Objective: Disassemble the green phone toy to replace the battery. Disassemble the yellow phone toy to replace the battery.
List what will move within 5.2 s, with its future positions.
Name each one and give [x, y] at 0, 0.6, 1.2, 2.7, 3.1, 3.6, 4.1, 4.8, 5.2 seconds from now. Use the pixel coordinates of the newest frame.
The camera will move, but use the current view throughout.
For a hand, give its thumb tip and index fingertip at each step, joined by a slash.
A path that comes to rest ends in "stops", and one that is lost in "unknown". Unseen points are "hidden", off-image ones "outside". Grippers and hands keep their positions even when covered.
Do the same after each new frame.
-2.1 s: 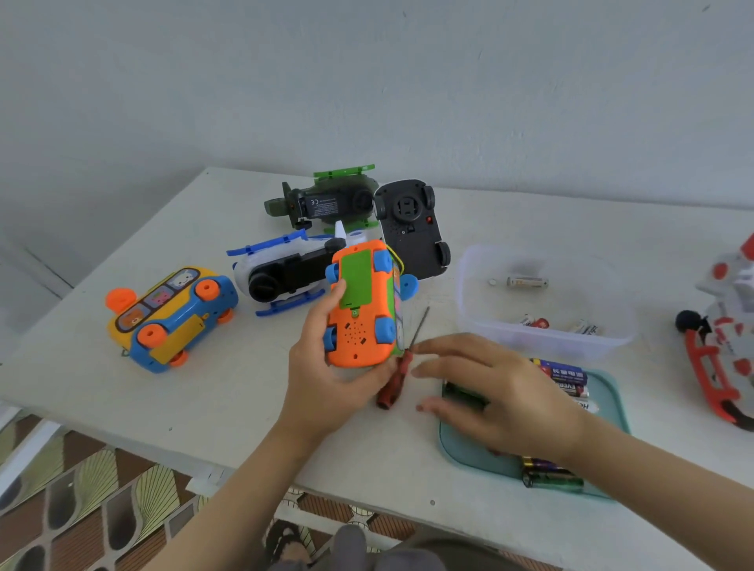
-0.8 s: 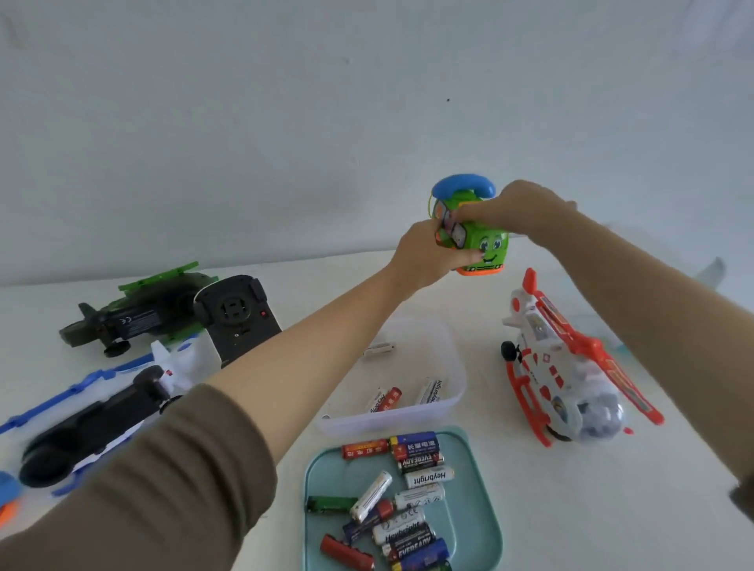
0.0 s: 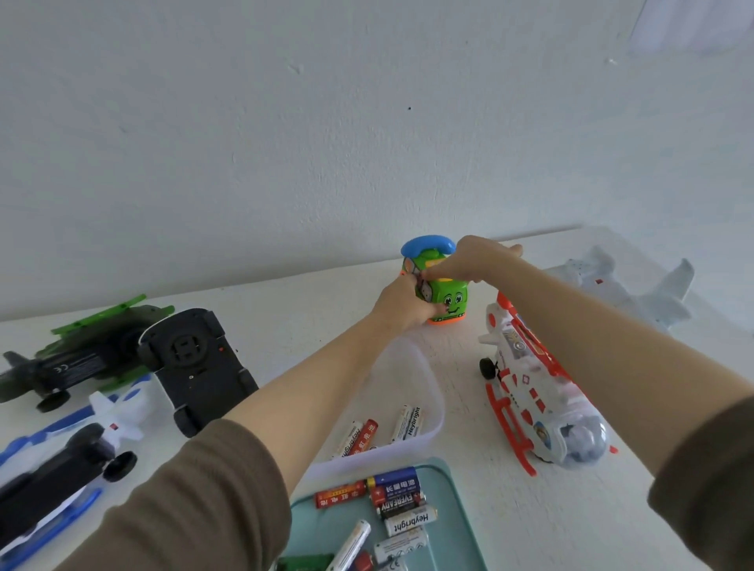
yellow and blue phone toy car: outside outside outside [3, 531] [111, 539] outside outside [140, 492] [144, 488]
red-handled screwdriver: [215, 461] [215, 461] [215, 461] [215, 461] [215, 461] [215, 461] [160, 416] [158, 351] [154, 375]
yellow battery cover: hidden hidden hidden outside outside outside outside [107, 507] [111, 501]
left hand: [447, 307]/[428, 284] [442, 305]/[422, 285] [263, 270]/[249, 233] outside outside outside outside outside outside
right hand: [422, 268]/[458, 272] [425, 269]/[453, 272] [264, 253]/[302, 255] outside outside [94, 499]/[45, 527] [45, 519]/[29, 507] outside outside

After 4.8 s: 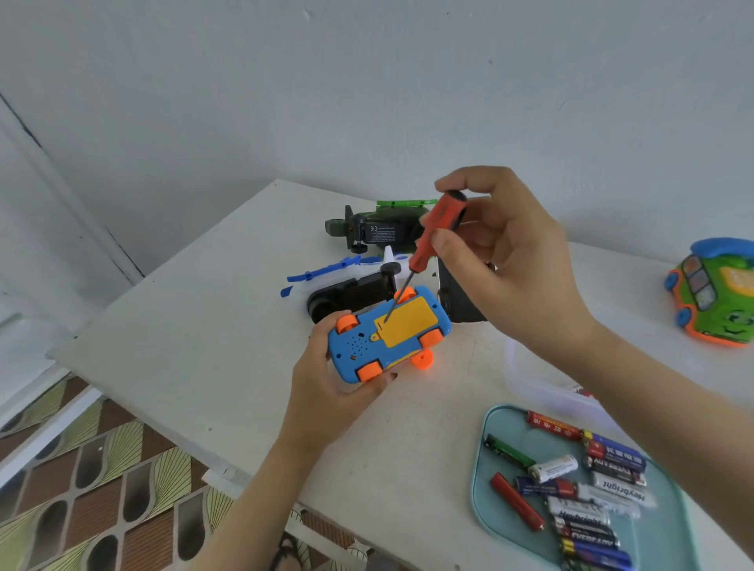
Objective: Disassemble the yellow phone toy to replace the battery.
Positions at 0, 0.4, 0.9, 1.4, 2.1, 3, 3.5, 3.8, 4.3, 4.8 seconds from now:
yellow and blue phone toy car: [389, 334] [388, 334] [388, 332] [387, 332] [380, 340] [388, 350] [392, 354] [403, 347] stops
red-handled screwdriver: [425, 247] [416, 263] [412, 265] [414, 265] [397, 273] [400, 283] [402, 289] [422, 294] [445, 314] [450, 312]
yellow battery cover: [405, 321] [405, 321] [405, 320] [405, 320] [399, 327] [400, 333] [402, 337] [409, 335] [403, 320] [402, 323]
left hand: [395, 371]/[357, 313] [389, 372]/[345, 321] [387, 374]/[344, 319] [387, 372]/[343, 319] [391, 373]/[341, 320] [409, 389]/[366, 314] [407, 394]/[376, 326] [415, 401]/[372, 340] [424, 405]/[378, 341] [428, 401]/[376, 314]
right hand: [441, 235]/[440, 191] [425, 250]/[420, 210] [418, 255]/[413, 214] [420, 256]/[417, 217] [358, 258]/[373, 225] [353, 271]/[355, 234] [350, 270]/[358, 236] [378, 299]/[381, 260] [418, 319]/[418, 286] [426, 315]/[430, 275]

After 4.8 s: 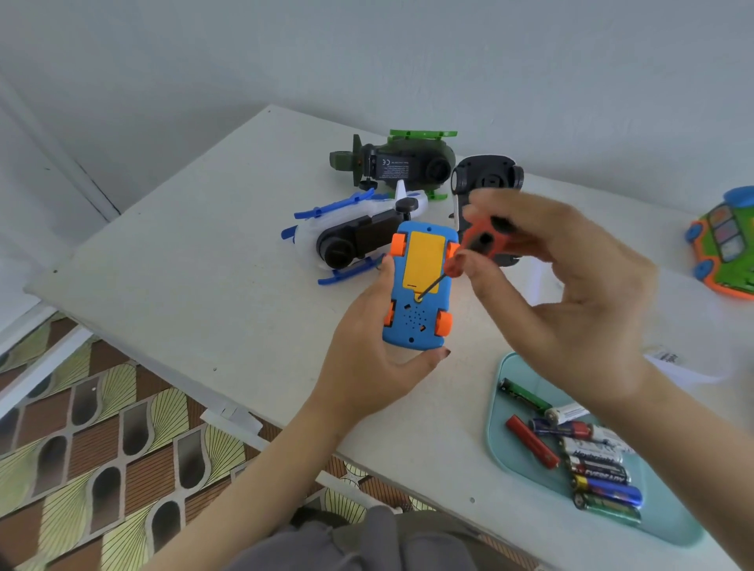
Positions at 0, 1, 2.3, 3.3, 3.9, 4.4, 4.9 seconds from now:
red-handled screwdriver: [462, 258] [467, 248] [473, 248] [475, 250] [460, 249] [471, 241] [461, 246]
left hand: [450, 344]/[394, 253] [460, 347]/[395, 254] [454, 343]/[396, 260] [451, 347]/[399, 263] [456, 347]/[410, 278] [446, 349]/[404, 271] [444, 350]/[401, 258]
right hand: [469, 247]/[482, 199] [490, 213]/[478, 179] [508, 203]/[492, 175] [496, 203]/[492, 164] [424, 232]/[446, 180] [458, 219]/[472, 168] [483, 206]/[472, 179]

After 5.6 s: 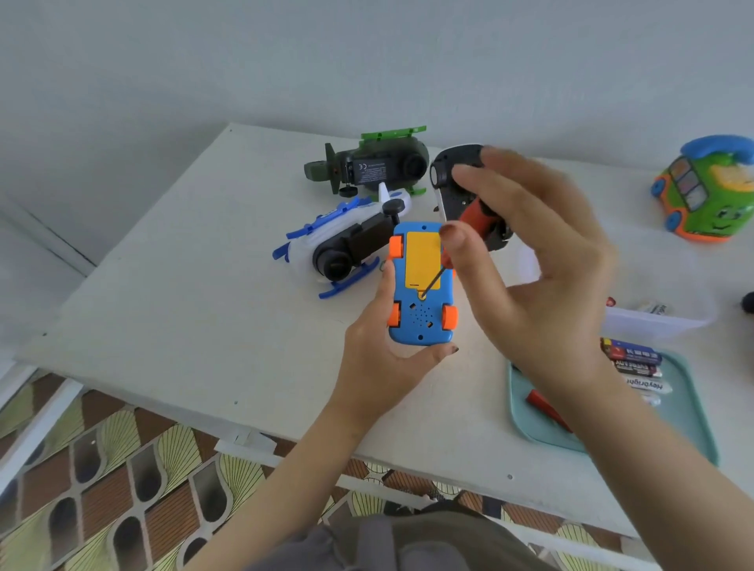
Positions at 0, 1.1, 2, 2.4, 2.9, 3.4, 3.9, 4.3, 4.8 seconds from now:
red-handled screwdriver: [459, 241] [458, 243] [449, 244] [442, 243] [443, 245] [453, 248] [463, 241] [460, 249] [472, 250]
right hand: [466, 210]/[471, 169] [440, 208]/[471, 170] [478, 199]/[458, 169] [456, 191]/[461, 167] [464, 194]/[458, 168] [468, 201]/[468, 170] [490, 191]/[475, 162] [489, 199]/[476, 166] [478, 228]/[491, 170]

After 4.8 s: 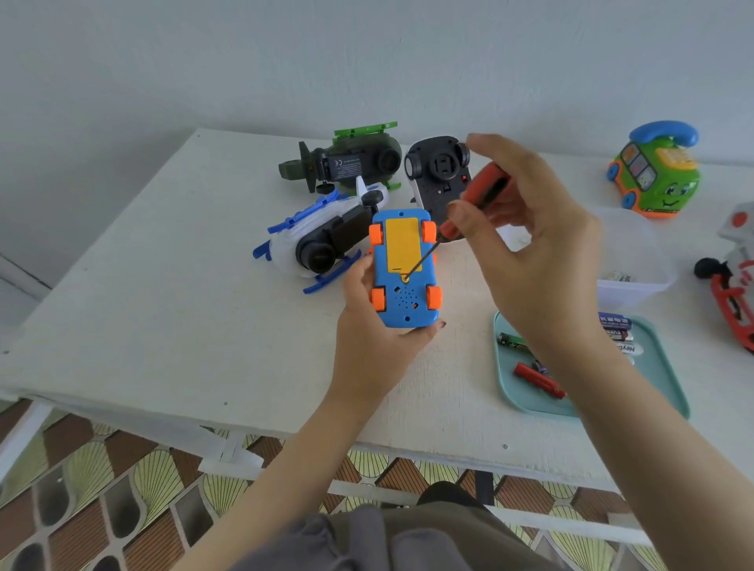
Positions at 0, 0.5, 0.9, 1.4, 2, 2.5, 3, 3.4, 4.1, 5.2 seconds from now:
yellow and blue phone toy car: [405, 268] [398, 275] [404, 271] [406, 272] [399, 279] [406, 286] stops
red-handled screwdriver: [456, 223] [512, 210] [505, 205] [498, 200] [453, 198] [447, 204] [448, 213] [453, 213] [455, 210] [457, 206]
yellow battery cover: [403, 246] [419, 251] [426, 251] [428, 253] [419, 258] stops
left hand: [440, 322]/[386, 258] [417, 302]/[373, 244] [429, 300]/[382, 247] [429, 302]/[385, 246] [421, 302]/[370, 255] [422, 301]/[373, 260] [417, 301]/[367, 263] stops
right hand: [460, 201]/[468, 144] [543, 185]/[571, 142] [533, 181]/[556, 142] [525, 173]/[543, 126] [494, 138]/[478, 101] [471, 141]/[449, 112] [500, 141]/[472, 118] [493, 139]/[487, 121] [463, 134]/[488, 91] [502, 139]/[479, 109]

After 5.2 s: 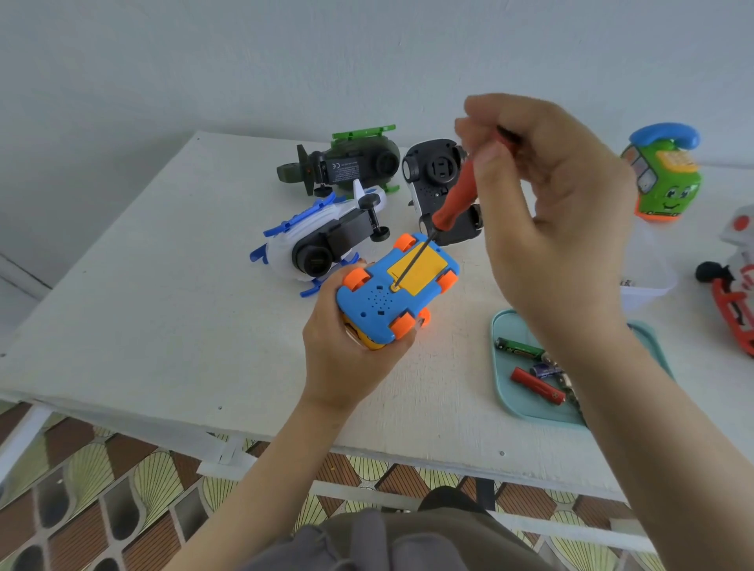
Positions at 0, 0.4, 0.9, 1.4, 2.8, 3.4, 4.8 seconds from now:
yellow and blue phone toy car: [397, 291] [396, 291] [395, 290] [394, 291] [404, 264] [406, 269] [416, 281]
red-handled screwdriver: [450, 211] [450, 209] [465, 212] [461, 210] [508, 268] [480, 304] [482, 309]
yellow battery cover: [417, 267] [417, 267] [415, 266] [414, 268] [417, 245] hidden [454, 270]
left hand: [411, 309]/[361, 272] [414, 307]/[364, 268] [416, 313]/[366, 269] [412, 305]/[364, 265] [435, 274]/[384, 222] [431, 280]/[387, 228] [437, 280]/[408, 239]
right hand: [495, 143]/[472, 113] [473, 137]/[472, 96] [480, 158]/[499, 107] [468, 183]/[478, 132] [521, 264]/[506, 267] [466, 323]/[487, 317] [473, 311]/[483, 318]

